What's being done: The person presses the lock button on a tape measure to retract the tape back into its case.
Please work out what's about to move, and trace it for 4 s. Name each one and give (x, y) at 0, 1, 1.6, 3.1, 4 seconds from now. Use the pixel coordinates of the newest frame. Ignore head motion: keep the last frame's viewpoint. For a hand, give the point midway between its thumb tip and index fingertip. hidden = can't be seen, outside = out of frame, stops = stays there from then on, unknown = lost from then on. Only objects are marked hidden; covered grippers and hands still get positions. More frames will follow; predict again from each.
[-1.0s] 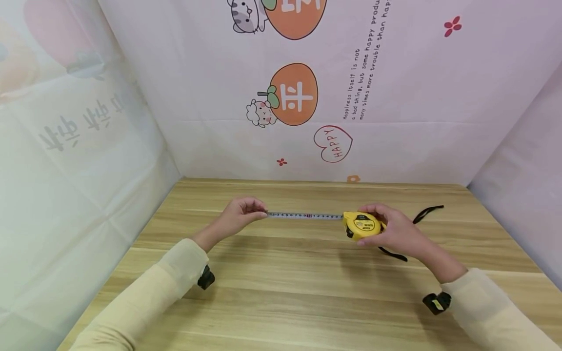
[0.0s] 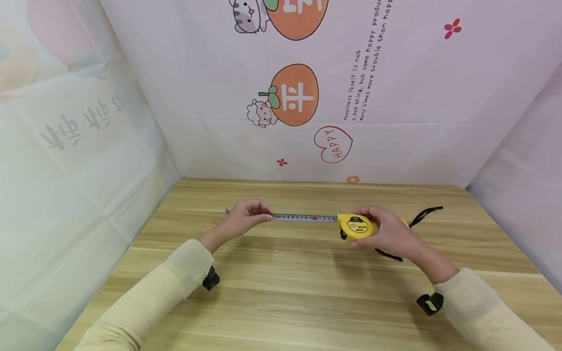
yellow tape measure: (357, 227) (353, 228) (350, 229) (346, 230) (343, 231)
left hand: (278, 217) (283, 217) (284, 219) (292, 220) (297, 222)
right hand: (357, 229) (353, 230) (350, 231) (346, 233) (343, 234)

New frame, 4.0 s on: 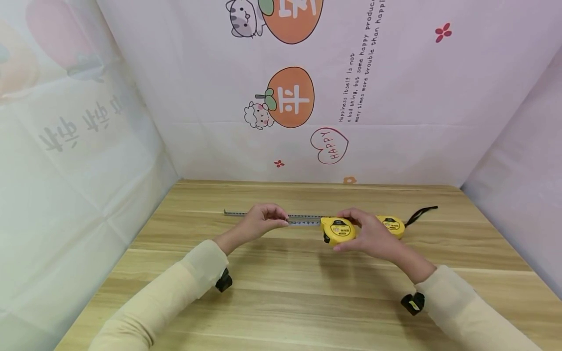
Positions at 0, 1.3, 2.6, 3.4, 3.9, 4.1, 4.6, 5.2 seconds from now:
yellow tape measure: (339, 230) (332, 232) (328, 233) (325, 235) (325, 235) (325, 235) (323, 236) (320, 237)
left hand: (294, 222) (301, 225) (308, 227) (311, 227) (312, 228) (312, 228) (312, 229) (315, 239)
right hand: (339, 234) (333, 236) (329, 237) (325, 238) (325, 238) (325, 238) (324, 240) (321, 241)

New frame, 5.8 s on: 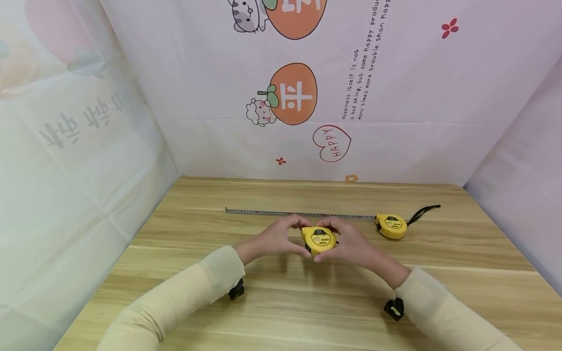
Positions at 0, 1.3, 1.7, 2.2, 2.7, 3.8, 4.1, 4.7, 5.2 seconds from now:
yellow tape measure: (320, 240) (316, 249) (314, 252) (313, 255) stops
left hand: (318, 242) (315, 252) (314, 255) (312, 257) (311, 257) (312, 256) (310, 252) (301, 239) (282, 224)
right hand: (320, 243) (317, 253) (315, 255) (314, 258) (313, 258) (313, 256) (317, 251) (328, 239) (349, 225)

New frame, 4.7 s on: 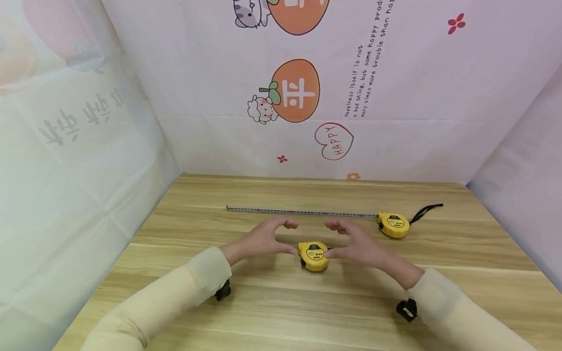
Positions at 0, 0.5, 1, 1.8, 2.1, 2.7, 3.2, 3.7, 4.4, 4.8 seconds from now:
left hand: (303, 239) (284, 223) (258, 211) (235, 207) stops
right hand: (330, 239) (352, 224) (375, 217) (388, 221) (387, 222) (385, 222) (385, 222) (386, 222) stops

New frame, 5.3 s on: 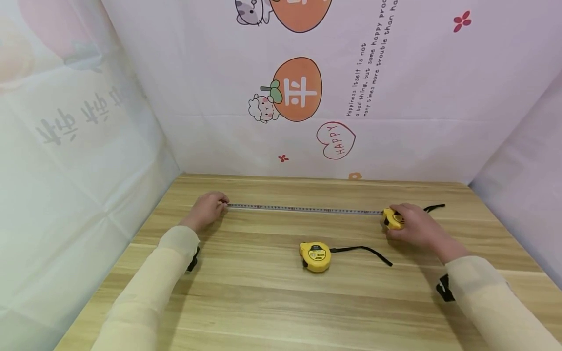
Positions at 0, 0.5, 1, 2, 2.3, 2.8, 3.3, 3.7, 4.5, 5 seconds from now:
yellow tape measure: (394, 219) (398, 215) (403, 208) (413, 200) (414, 201) (412, 203) (412, 204) (415, 205) (417, 203) (421, 199)
left hand: (233, 205) (230, 199) (228, 193) (225, 184) stops
right hand: (395, 219) (398, 214) (402, 208) (405, 203) (405, 207) (404, 212) (406, 216) (406, 209) (412, 205) (416, 201)

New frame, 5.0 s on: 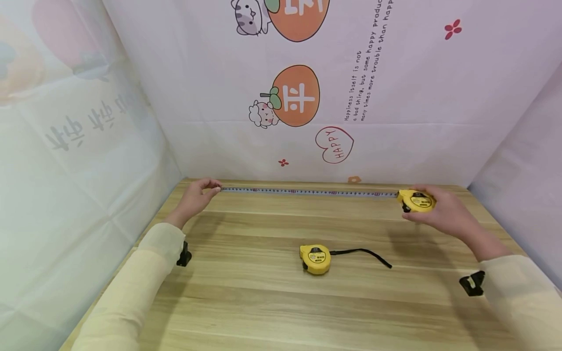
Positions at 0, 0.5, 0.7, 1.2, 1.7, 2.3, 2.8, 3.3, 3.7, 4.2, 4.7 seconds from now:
left hand: (226, 188) (226, 187) (227, 187) (226, 186) (227, 185) (230, 185) (235, 185) (237, 185) (239, 185) (243, 185) (245, 185)

